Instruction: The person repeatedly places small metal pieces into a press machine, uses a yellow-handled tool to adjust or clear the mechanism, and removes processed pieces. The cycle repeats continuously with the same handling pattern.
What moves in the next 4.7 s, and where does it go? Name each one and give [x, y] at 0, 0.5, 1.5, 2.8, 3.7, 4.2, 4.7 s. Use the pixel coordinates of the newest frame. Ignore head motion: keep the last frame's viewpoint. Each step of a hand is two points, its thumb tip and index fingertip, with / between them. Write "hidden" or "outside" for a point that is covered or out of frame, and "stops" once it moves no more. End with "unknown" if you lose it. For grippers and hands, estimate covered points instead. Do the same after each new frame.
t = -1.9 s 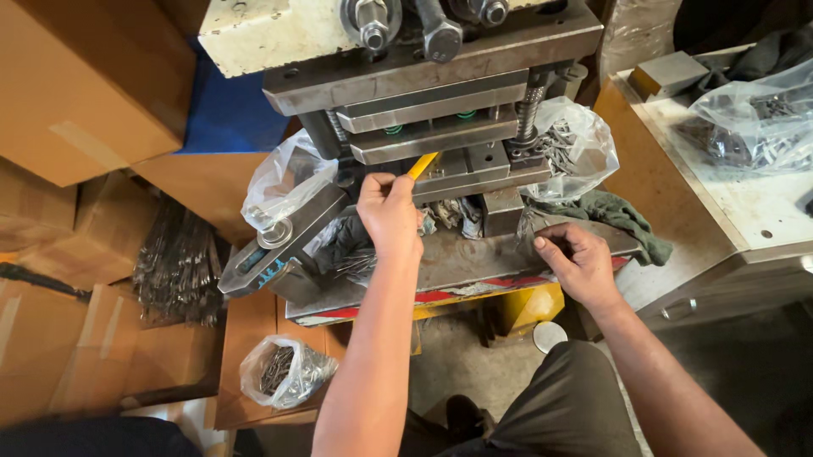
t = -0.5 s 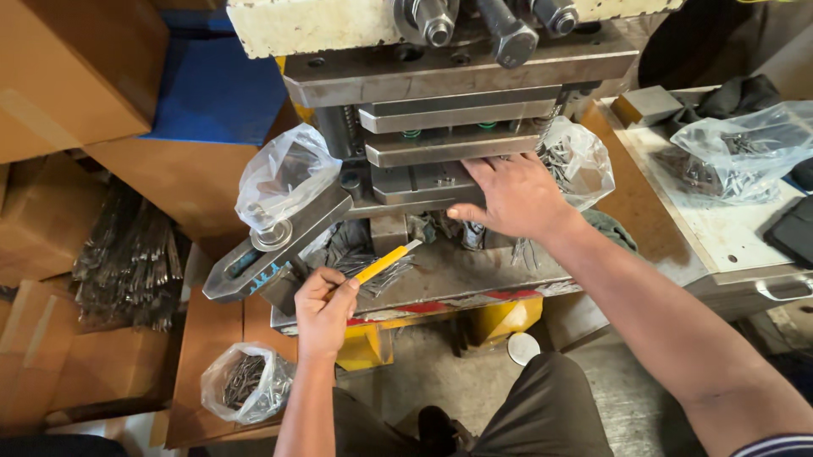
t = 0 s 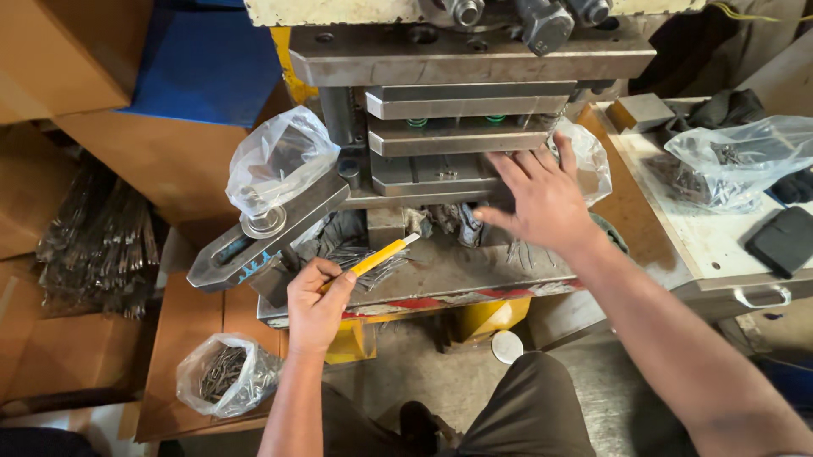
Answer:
right hand: [473, 215]/[490, 147] [529, 178]/[524, 173] [478, 197]/[485, 152] [508, 167]/[516, 159] [452, 173]/[481, 116] [449, 168]/[485, 115] [436, 174]/[460, 114]

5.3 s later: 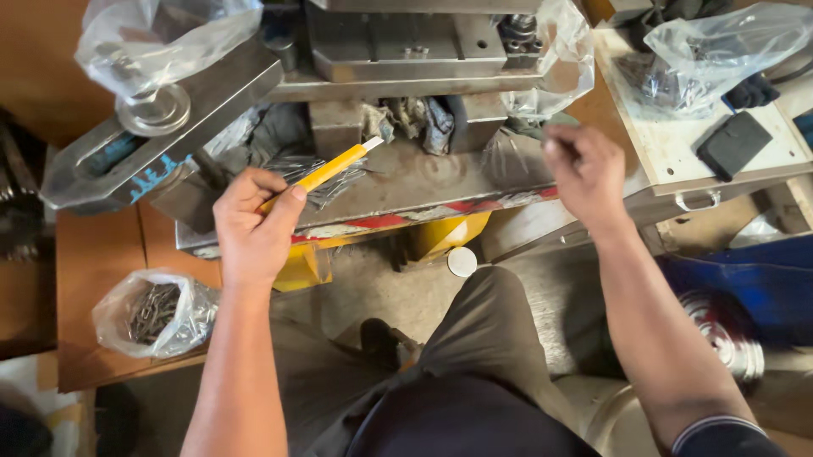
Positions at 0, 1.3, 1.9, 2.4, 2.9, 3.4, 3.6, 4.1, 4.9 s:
small thin metal pin: hidden hidden [537, 145] [448, 160] [465, 168] [461, 90] [439, 21] hidden hidden
left hand: [298, 192]/[285, 194] [301, 191]/[291, 196] [306, 190]/[295, 198] [306, 191]/[296, 200] [310, 192]/[301, 199] [312, 191]/[303, 201] [309, 189]/[299, 200] [303, 185]/[292, 195] [302, 184]/[291, 195]
right hand: [537, 143]/[541, 125] [531, 200]/[536, 177] [567, 150]/[567, 145] [472, 161]/[465, 147] [477, 177]/[479, 167] [478, 112]/[475, 97] [425, 90]/[440, 35] [382, 25]/outside [392, 61]/outside

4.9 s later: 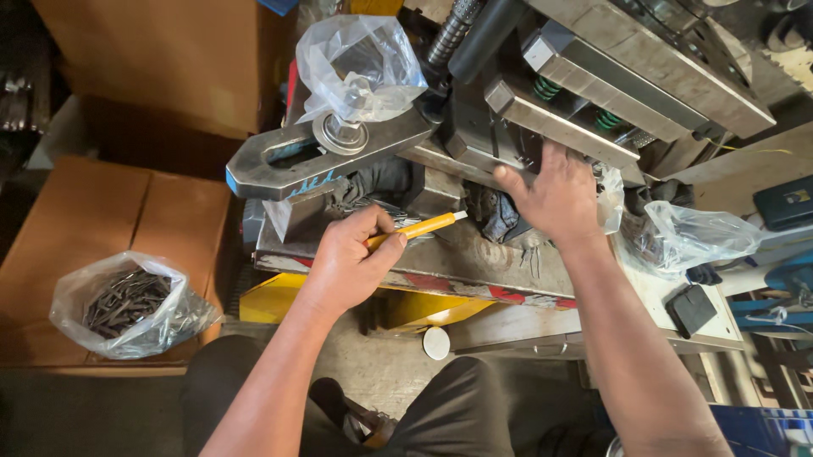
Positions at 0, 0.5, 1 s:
right hand: [497, 171]/[552, 120] [496, 185]/[555, 129] [503, 188]/[557, 139]

